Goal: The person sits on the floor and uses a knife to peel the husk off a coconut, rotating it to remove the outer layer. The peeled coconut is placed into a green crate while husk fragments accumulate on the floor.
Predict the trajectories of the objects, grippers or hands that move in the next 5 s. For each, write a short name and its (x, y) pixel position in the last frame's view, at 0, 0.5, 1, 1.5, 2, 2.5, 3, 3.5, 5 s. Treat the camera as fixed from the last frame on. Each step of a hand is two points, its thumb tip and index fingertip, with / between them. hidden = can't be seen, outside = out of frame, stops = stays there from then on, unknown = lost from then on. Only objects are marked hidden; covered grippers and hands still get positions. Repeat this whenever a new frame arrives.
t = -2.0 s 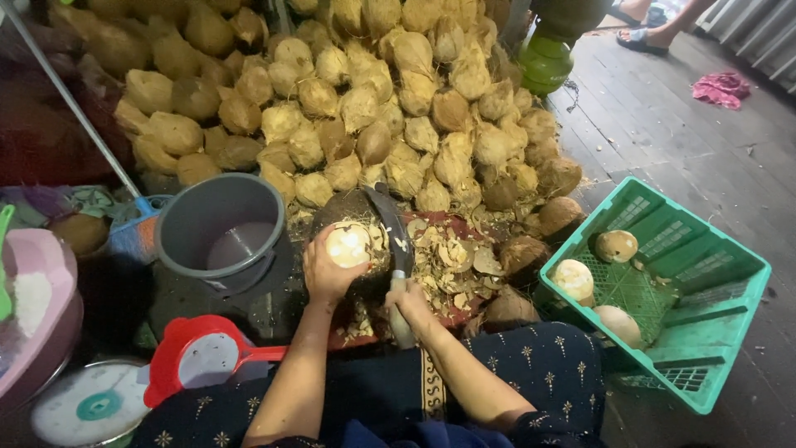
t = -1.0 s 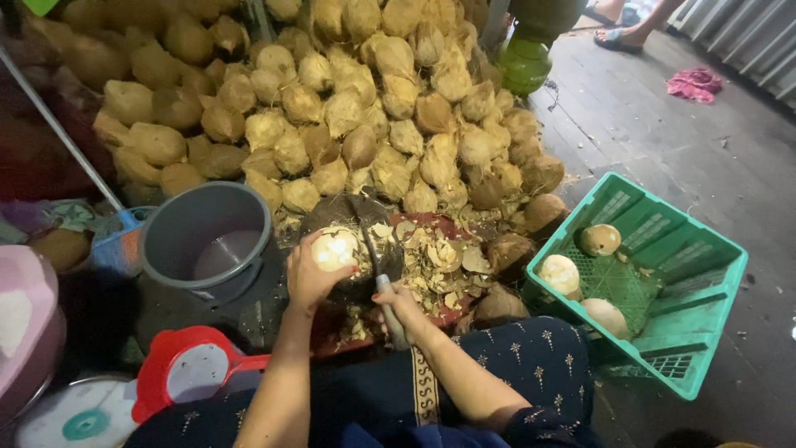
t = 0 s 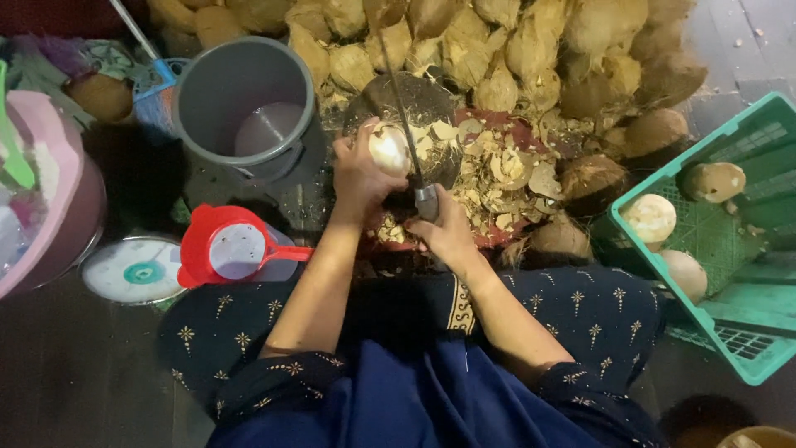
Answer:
partly peeled white coconut: (388, 151) (390, 149) (391, 147) (391, 146) (388, 143) (384, 144) (377, 146) (376, 130) (398, 112)
curved machete with grey handle: (413, 156) (419, 135) (409, 141) (415, 154) (440, 152) (419, 157) (410, 125) (415, 111) (443, 102)
left hand: (407, 183)/(374, 119) (409, 188)/(377, 127) (404, 181)/(378, 126) (402, 182)/(377, 127) (399, 180)/(368, 115) (399, 181)/(372, 114) (393, 183)/(353, 101) (461, 300)/(492, 271) (409, 145)/(397, 81)
right hand: (409, 226)/(414, 207) (415, 225)/(422, 199) (402, 233)/(411, 205) (406, 221)/(412, 209) (424, 206)/(427, 204) (406, 221)/(409, 206) (426, 165)/(425, 169) (420, 147)/(437, 146) (433, 170)/(455, 158)

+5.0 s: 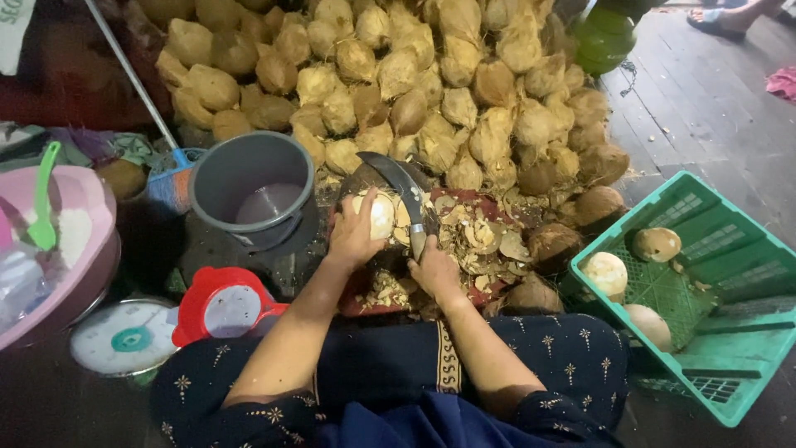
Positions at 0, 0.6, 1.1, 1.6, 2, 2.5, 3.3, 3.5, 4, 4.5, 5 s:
partly peeled white coconut: (374, 214) (373, 220) (376, 219) (366, 216) (366, 225) (369, 231) (367, 232) (364, 232) (353, 230) (362, 232) (363, 226)
curved machete with grey handle: (413, 205) (401, 189) (420, 211) (403, 223) (399, 233) (397, 225) (402, 224) (422, 205) (412, 208) (393, 251) (394, 243)
left hand: (384, 242)/(373, 190) (384, 248)/(373, 195) (388, 247)/(373, 192) (387, 242)/(342, 187) (381, 256)/(354, 204) (375, 264)/(367, 209) (377, 228)/(355, 203) (380, 261)/(351, 209) (373, 260)/(341, 207) (371, 266)/(351, 203) (372, 261)/(349, 199)
right hand: (407, 263)/(426, 252) (361, 197)/(463, 124) (411, 269)/(431, 228) (378, 297)/(393, 252) (391, 294)/(396, 286) (388, 288)/(396, 277) (389, 286)/(398, 280) (391, 274)/(406, 267) (389, 279)/(403, 270) (387, 298)/(391, 293) (388, 298)/(388, 290)

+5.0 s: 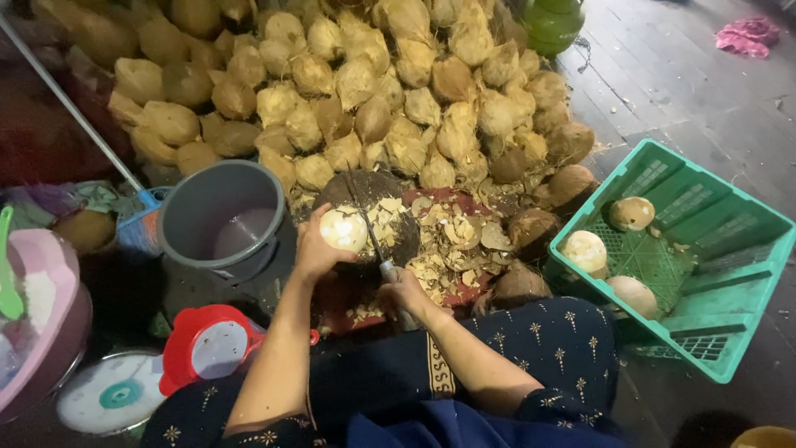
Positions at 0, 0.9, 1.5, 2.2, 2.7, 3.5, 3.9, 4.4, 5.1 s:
partly peeled white coconut: (345, 231) (346, 230) (336, 231) (330, 240) (340, 239) stops
curved machete with grey handle: (376, 243) (376, 244) (369, 244) (354, 233) (378, 242) (365, 249) stops
right hand: (377, 297)/(377, 289) (379, 296)/(380, 290) (371, 295)/(369, 290) (364, 290)/(376, 277) (365, 296)/(370, 288) (363, 303)/(365, 297) (358, 305)/(363, 295) (364, 301)/(365, 292) (366, 308)/(368, 300)

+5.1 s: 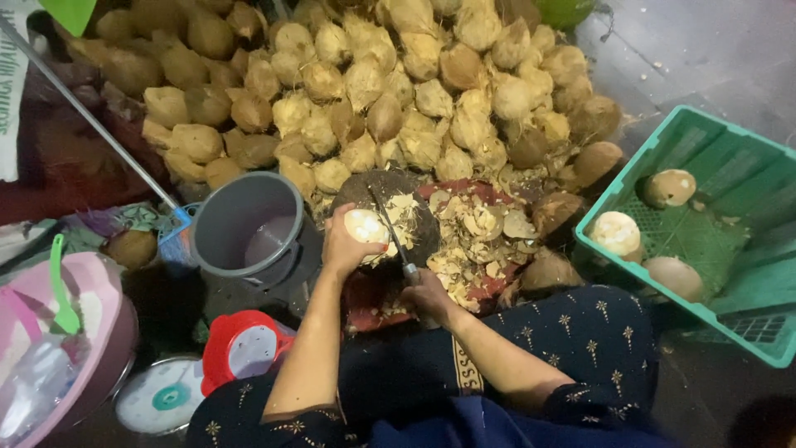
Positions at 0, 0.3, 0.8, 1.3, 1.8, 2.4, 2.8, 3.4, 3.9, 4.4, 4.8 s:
partly peeled white coconut: (366, 231) (363, 231) (362, 231) (358, 232) (354, 234) (365, 234) (366, 235) (353, 237) (360, 243) (358, 241) (353, 242)
curved machete with grey handle: (398, 245) (398, 246) (398, 246) (397, 245) (394, 243) (389, 246) (413, 232) (386, 241) (382, 234) (392, 232) (388, 245)
left hand: (387, 254)/(352, 206) (387, 251)/(349, 205) (387, 250)/(346, 204) (380, 244)/(340, 206) (375, 255)/(340, 214) (389, 257)/(357, 216) (383, 259)/(354, 213) (375, 255)/(332, 219) (394, 265)/(349, 226) (386, 254)/(341, 230) (384, 259)/(334, 230)
right hand: (400, 301)/(401, 294) (401, 303)/(403, 297) (401, 304)/(401, 295) (400, 303)/(401, 293) (404, 297)/(405, 288) (395, 306)/(393, 270) (405, 290)/(408, 288) (388, 291)/(394, 286) (382, 295)/(382, 272) (390, 293)/(398, 286) (393, 296)/(397, 292)

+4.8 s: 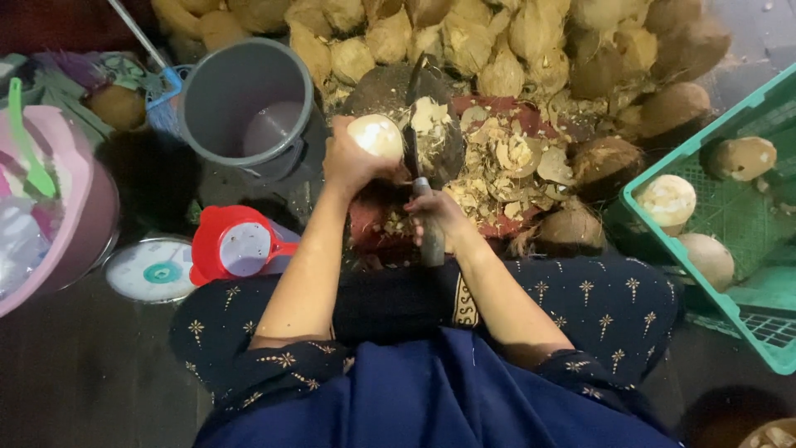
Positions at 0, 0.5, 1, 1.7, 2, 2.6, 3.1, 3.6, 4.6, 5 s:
partly peeled white coconut: (374, 141) (384, 144) (384, 141) (389, 140) stops
curved machete with grey handle: (413, 152) (413, 155) (412, 146) (417, 143) (417, 140) (417, 141) (418, 138) (416, 137) (412, 149) (433, 141)
left hand: (406, 168)/(354, 121) (400, 179)/(374, 120) (398, 173)/(371, 112) (400, 175)/(375, 111) (401, 173)/(377, 110) (404, 176)/(376, 108) (404, 177)/(377, 108) (403, 175)/(372, 109) (398, 152)/(376, 111) (404, 169)/(377, 112)
right hand: (408, 210)/(412, 206) (405, 208)/(413, 205) (401, 206)/(412, 197) (403, 206)/(412, 187) (405, 203)/(414, 186) (405, 202)/(416, 185) (402, 206)/(412, 187) (401, 196)/(417, 178) (414, 211)/(426, 184) (410, 195)/(422, 171)

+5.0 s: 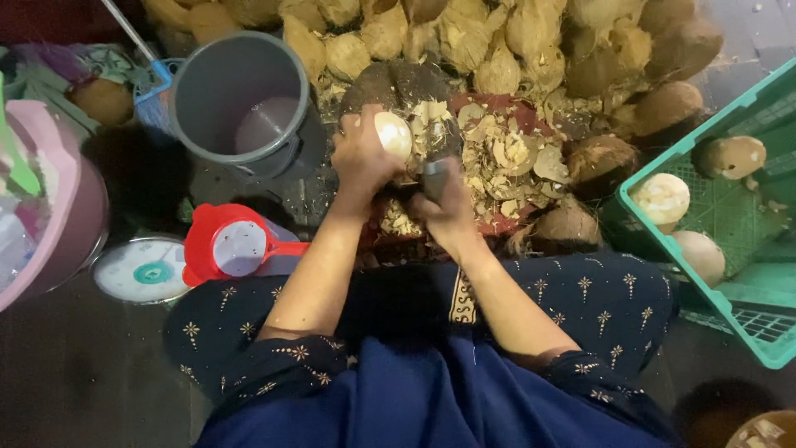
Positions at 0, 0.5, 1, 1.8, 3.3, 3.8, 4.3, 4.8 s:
partly peeled white coconut: (389, 137) (385, 142) (379, 137) (366, 137) (367, 141) (386, 142) (377, 136) (379, 138)
curved machete with grey handle: (435, 143) (425, 163) (418, 163) (401, 143) (404, 161) (417, 157) (410, 153) (436, 166)
left hand: (405, 171)/(378, 113) (403, 174)/(371, 118) (403, 176)/(360, 112) (394, 165)/(342, 112) (389, 176)/(349, 116) (409, 177)/(370, 118) (400, 172)/(366, 112) (403, 167)/(363, 111)
right hand: (412, 198)/(424, 174) (411, 212)/(412, 187) (398, 206)/(394, 185) (397, 215)/(404, 194) (408, 223)/(408, 206) (413, 219)/(415, 205) (401, 215)/(407, 206) (410, 196)/(428, 179)

